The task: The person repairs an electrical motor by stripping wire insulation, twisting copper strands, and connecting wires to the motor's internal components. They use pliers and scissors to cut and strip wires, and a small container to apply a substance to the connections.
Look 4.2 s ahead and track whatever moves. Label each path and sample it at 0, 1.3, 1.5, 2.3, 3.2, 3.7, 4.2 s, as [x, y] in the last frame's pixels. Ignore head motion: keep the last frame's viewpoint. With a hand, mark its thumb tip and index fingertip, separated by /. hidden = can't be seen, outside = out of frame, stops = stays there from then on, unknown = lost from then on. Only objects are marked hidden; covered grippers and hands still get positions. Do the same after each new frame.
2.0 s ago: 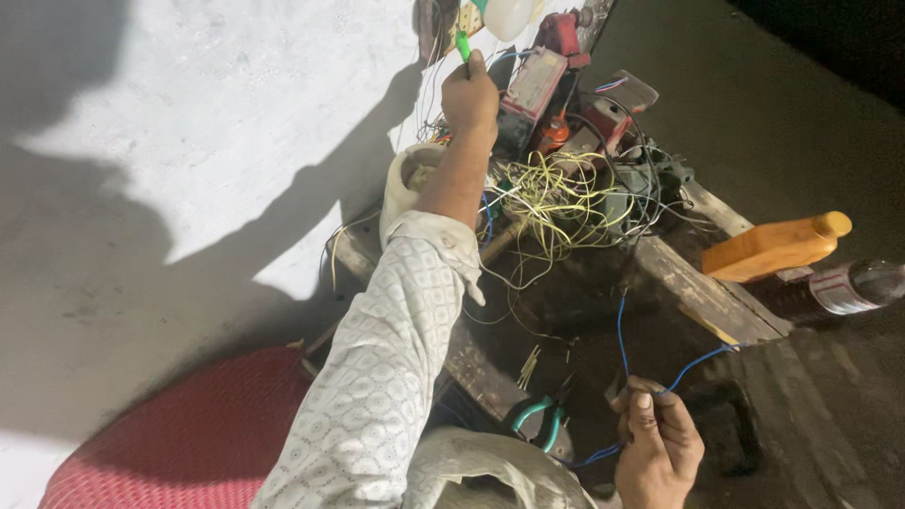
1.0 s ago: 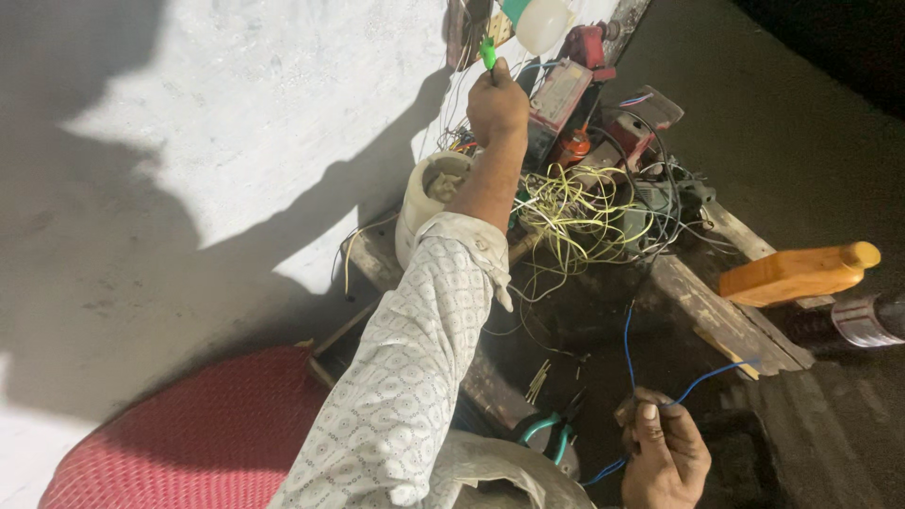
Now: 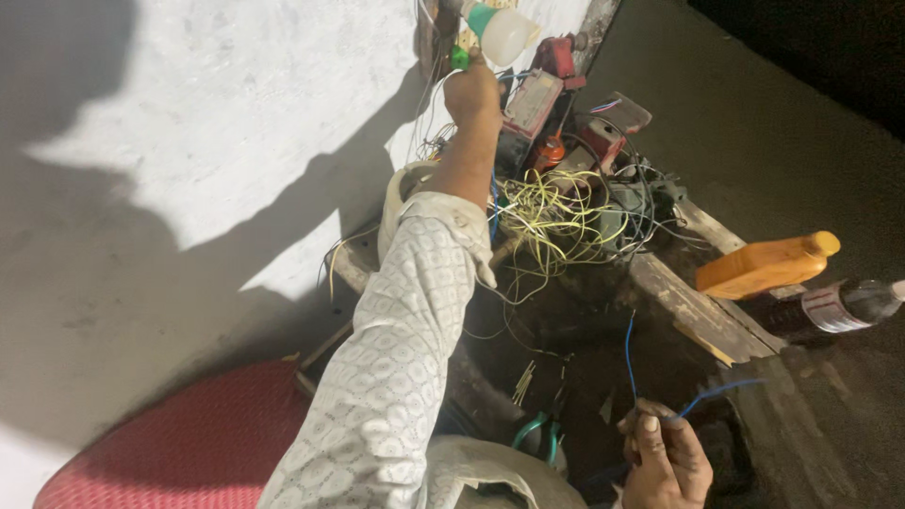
blue test wire: [651, 414] [687, 476] [703, 472] outside outside outside outside
green plug: [460, 57] [440, 77] [440, 77] hidden hidden hidden hidden
left hand: [474, 36]/[491, 73] [535, 371]/[535, 358] [541, 394]/[542, 384] outside outside outside outside
right hand: [649, 413]/[641, 410] [700, 460]/[691, 445] [709, 464]/[702, 458] outside outside outside outside

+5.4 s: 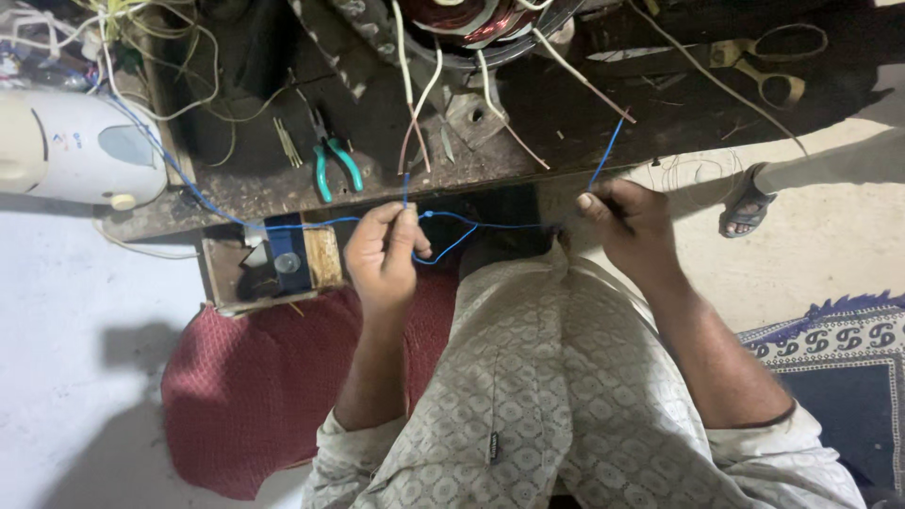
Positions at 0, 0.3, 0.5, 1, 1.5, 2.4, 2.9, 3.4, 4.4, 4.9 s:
blue test wire: [445, 216] [467, 222] [486, 222] [440, 222] [412, 221] [415, 214] [371, 190] [379, 200] [350, 168] [321, 145]
left hand: [409, 215]/[411, 208] [457, 213]/[450, 204] [481, 194]/[474, 188] [396, 219]/[387, 212] [343, 177]/[327, 158] [348, 169]/[343, 154] [269, 58]/[246, 39] [217, 52]/[207, 46] outside unknown
right hand: [582, 199]/[588, 203] [582, 200]/[589, 200] [579, 202]/[587, 204] [584, 198]/[587, 200] [580, 191]/[582, 204] [576, 188]/[576, 200] [516, 238]/[518, 238] [498, 242]/[505, 247] [500, 218]/[507, 240] [435, 220]/[452, 223]

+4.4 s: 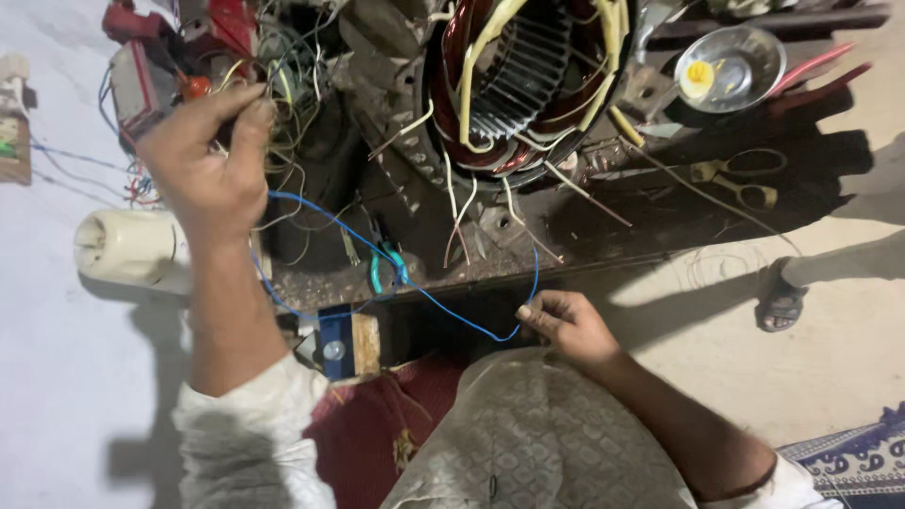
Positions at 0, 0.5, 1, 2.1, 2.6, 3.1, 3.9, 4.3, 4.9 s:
blue test wire: [403, 271] [379, 254] [369, 249] [375, 248] [394, 252] [366, 219] [367, 220] [380, 224] [386, 245]
right hand: [522, 311]/[529, 330] [467, 312]/[481, 315] [466, 307]/[482, 309] [456, 307]/[460, 303] [468, 329]/[476, 327] [477, 256]/[475, 271] [474, 260]/[472, 273] [483, 255]/[476, 266] [480, 258]/[473, 263]

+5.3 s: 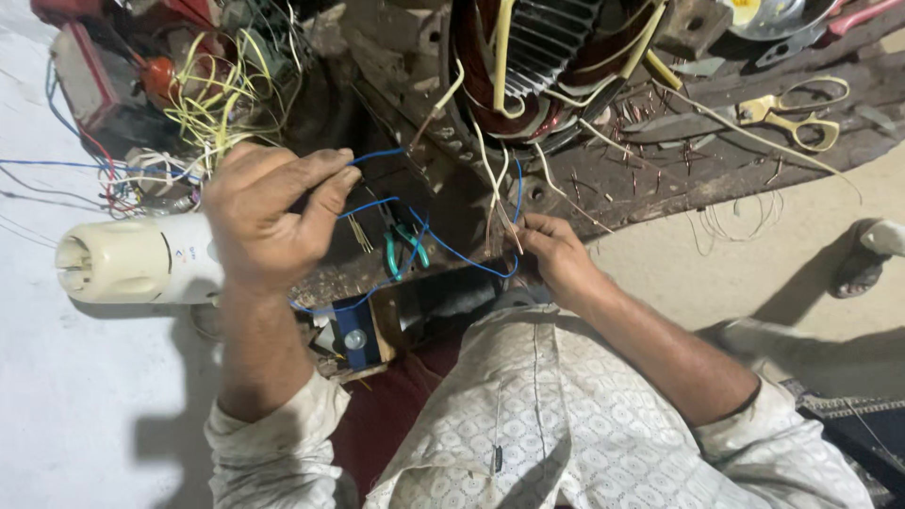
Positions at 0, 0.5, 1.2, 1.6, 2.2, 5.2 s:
blue test wire: [427, 229] [455, 260] [464, 273] [413, 298] [267, 302] [256, 219]
left hand: [366, 177]/[355, 163] [439, 235]/[428, 238] [448, 250]/[445, 240] [309, 260]/[313, 250] [200, 283]/[198, 271] unknown
right hand: [513, 227]/[505, 237] [516, 226]/[513, 241] [517, 244]/[511, 254] [515, 351]/[503, 351] [295, 295]/[294, 299] [255, 212]/[266, 219]

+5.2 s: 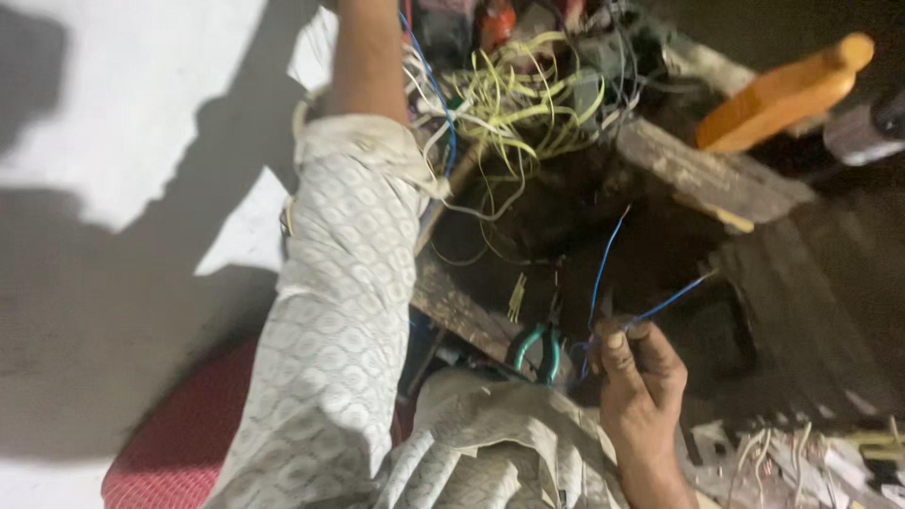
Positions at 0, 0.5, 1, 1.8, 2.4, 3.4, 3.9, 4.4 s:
blue test wire: [601, 332] [575, 332] [692, 436] [437, 445] [377, 341] [413, 323] [389, 327] [368, 280]
green plug: hidden outside [297, 66] [193, 381] [318, 308] hidden hidden hidden
white cord with yellow and blue ends: [481, 215] [481, 215] [481, 215] [481, 215] [481, 215] [432, 93] [407, 57] [408, 54]
right hand: [615, 334]/[607, 340] [598, 317]/[589, 321] [705, 412]/[706, 408] [523, 497]/[512, 477] [424, 309]/[415, 296] [462, 97]/[465, 87] outside outside

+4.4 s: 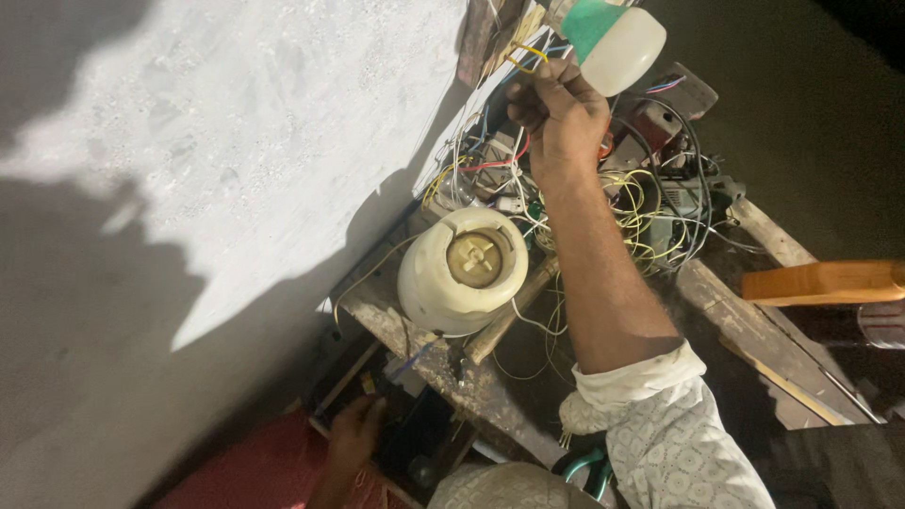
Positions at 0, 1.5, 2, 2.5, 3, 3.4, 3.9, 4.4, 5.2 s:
blue test wire: [403, 368] [368, 386] outside hidden hidden hidden outside stops
white cord with yellow and blue ends: [516, 170] [508, 208] [523, 328] stops
left hand: [386, 398]/[384, 393] [397, 431]/[369, 377] [448, 485]/[447, 440] outside outside outside outside outside outside
right hand: [544, 67]/[542, 73] [536, 253]/[555, 227] outside outside outside outside outside outside outside

